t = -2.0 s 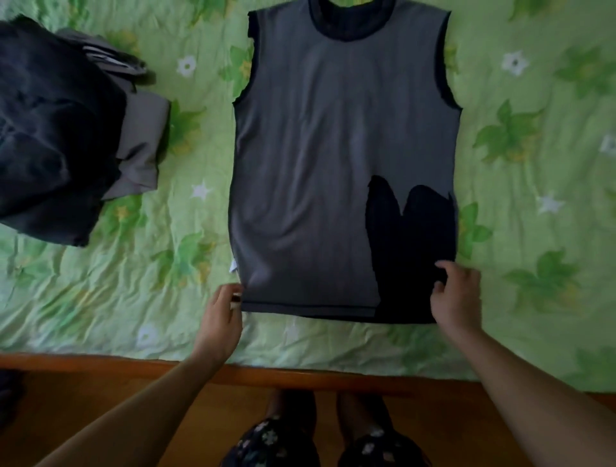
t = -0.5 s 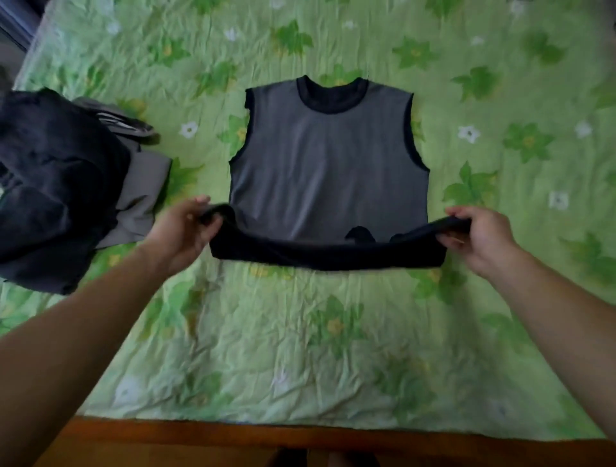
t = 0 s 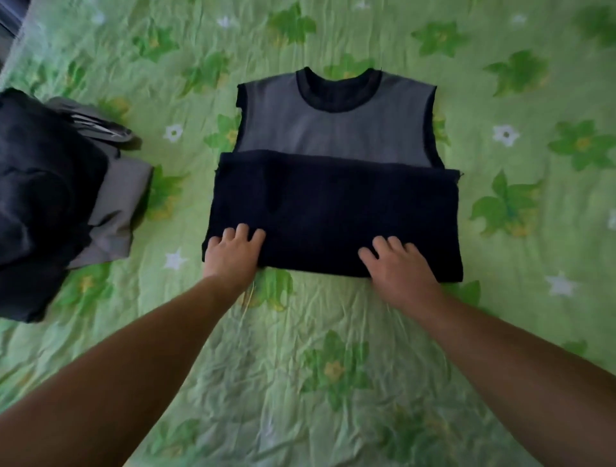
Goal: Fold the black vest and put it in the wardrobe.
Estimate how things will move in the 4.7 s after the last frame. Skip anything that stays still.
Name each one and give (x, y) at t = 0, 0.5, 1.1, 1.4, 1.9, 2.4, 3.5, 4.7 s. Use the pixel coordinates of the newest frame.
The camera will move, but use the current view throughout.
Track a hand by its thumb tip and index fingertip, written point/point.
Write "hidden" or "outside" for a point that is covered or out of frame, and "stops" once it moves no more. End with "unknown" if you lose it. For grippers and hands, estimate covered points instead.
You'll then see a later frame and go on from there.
black and grey sleeveless vest: (335, 188) (335, 235) (332, 234) (332, 234) (330, 214) (332, 204) (319, 204) (370, 175)
left hand: (252, 257)/(257, 232) (272, 340)/(260, 312) (257, 241)/(256, 228) (245, 235)/(252, 228) (232, 165)/(231, 159) (243, 159)/(240, 130) (230, 238)/(207, 232) (415, 212)/(400, 194)
right hand: (379, 274)/(367, 254) (368, 329)/(376, 324) (351, 240)/(354, 231) (339, 228)/(338, 205) (345, 146)/(349, 139) (392, 152)/(385, 144) (311, 200)/(310, 181) (394, 113)/(380, 114)

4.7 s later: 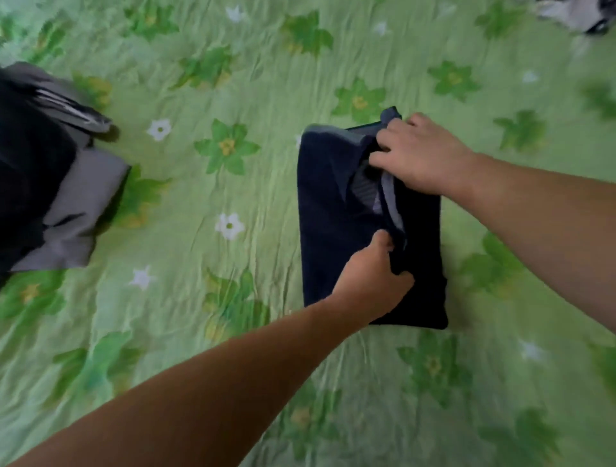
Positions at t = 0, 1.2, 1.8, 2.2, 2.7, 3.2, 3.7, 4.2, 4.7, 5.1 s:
black and grey sleeveless vest: (366, 220) (382, 231) (340, 293) (339, 298) (335, 289) (335, 291) (335, 300) (299, 279) (284, 255) (283, 255)
left hand: (408, 271)/(395, 250) (320, 303)/(329, 290) (252, 369)/(267, 361) (299, 248)/(286, 219) (289, 205)/(290, 196) (308, 324)/(307, 286) (287, 362)/(263, 318) (192, 272)/(184, 243) (208, 252)/(188, 207) (238, 248)/(232, 211)
right hand: (399, 160)/(384, 157) (408, 260)/(430, 254) (366, 336)/(375, 315) (383, 264)/(405, 271) (379, 236)/(386, 235) (337, 321)/(350, 280) (305, 248)/(267, 231) (332, 215)/(336, 197) (340, 235)/(353, 223) (301, 245)/(315, 206)

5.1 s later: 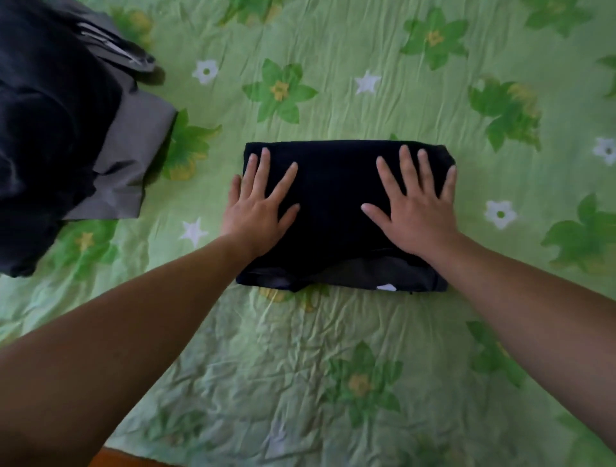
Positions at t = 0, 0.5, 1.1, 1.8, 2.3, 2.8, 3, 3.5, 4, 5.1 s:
black and grey sleeveless vest: (342, 216) (342, 216) (348, 214) (604, 313) hidden hidden hidden hidden hidden hidden
left hand: (296, 204)/(291, 163) (314, 225)/(312, 184) (277, 218)/(282, 188) (465, 266)/(483, 56) unknown
right hand: (366, 204)/(383, 161) (344, 214)/(361, 170) (411, 214)/(410, 186) outside unknown

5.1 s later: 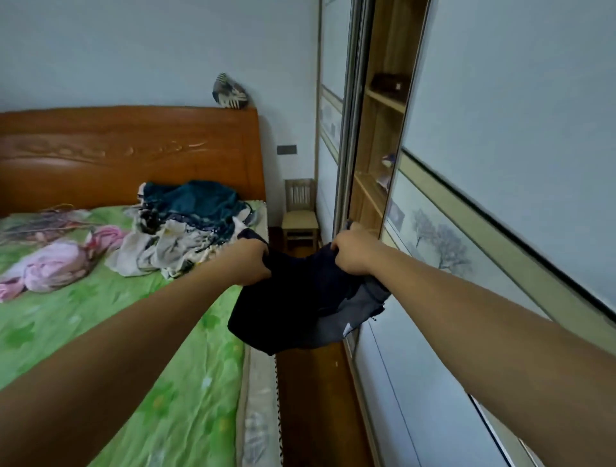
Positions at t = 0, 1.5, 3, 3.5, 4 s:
black and grey sleeveless vest: (304, 299) (318, 94) (407, 69) stops
left hand: (268, 270)/(264, 263) (311, 79)/(315, 78) (410, 69)/(415, 66) (426, 77)/(431, 79) (411, 81)/(422, 77)
right hand: (347, 254)/(339, 252) (348, 79)/(350, 76) (447, 75)/(465, 71) (424, 76)/(454, 81) (410, 76)/(441, 83)

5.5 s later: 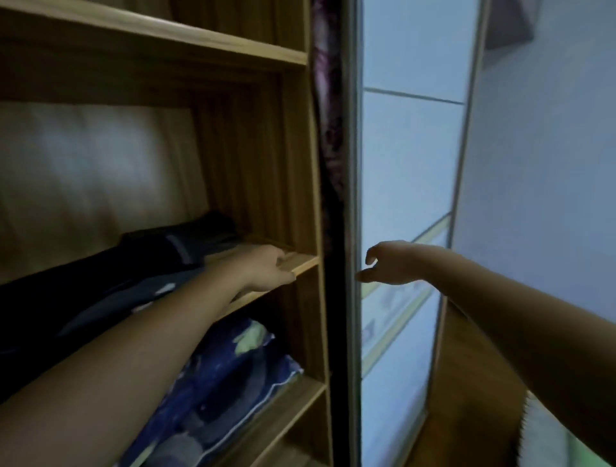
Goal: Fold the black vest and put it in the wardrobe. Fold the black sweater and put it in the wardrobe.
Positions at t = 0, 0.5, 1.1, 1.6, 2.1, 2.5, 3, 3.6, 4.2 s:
left hand: (298, 275)/(284, 255) (439, 304)/(425, 288) (491, 278)/(482, 275) (515, 256)/(505, 255) (559, 247)/(553, 246) (588, 243)/(586, 242) outside outside outside
right hand: (354, 274)/(372, 267) (544, 328)/(567, 329) (584, 298)/(599, 305) (584, 271)/(594, 274) outside outside outside outside outside

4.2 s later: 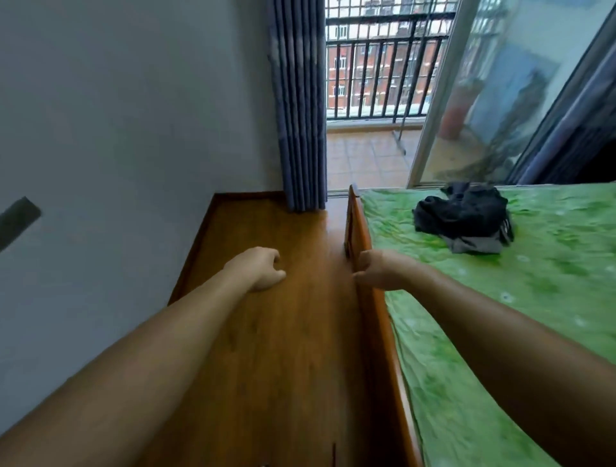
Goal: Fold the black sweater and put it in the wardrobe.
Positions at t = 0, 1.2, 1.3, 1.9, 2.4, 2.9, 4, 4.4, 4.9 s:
black sweater: (464, 212) (464, 212) (464, 212) (464, 212) (466, 203) (476, 169) (526, 115) (512, 126) (511, 155)
left hand: (286, 271)/(279, 253) (402, 164)/(407, 161) (409, 165)/(414, 163) (424, 193)/(432, 192) (428, 206)/(429, 207) (451, 170)/(462, 175) (585, 50)/(587, 52) (582, 55)/(582, 55) (499, 128)/(516, 127)
right hand: (354, 275)/(360, 267) (440, 187)/(447, 194) (446, 188)/(453, 194) (442, 213)/(449, 218) (463, 220)/(466, 224) (506, 155)/(503, 156) (551, 86)/(565, 70) (565, 86)/(571, 76) (599, 69)/(593, 73)

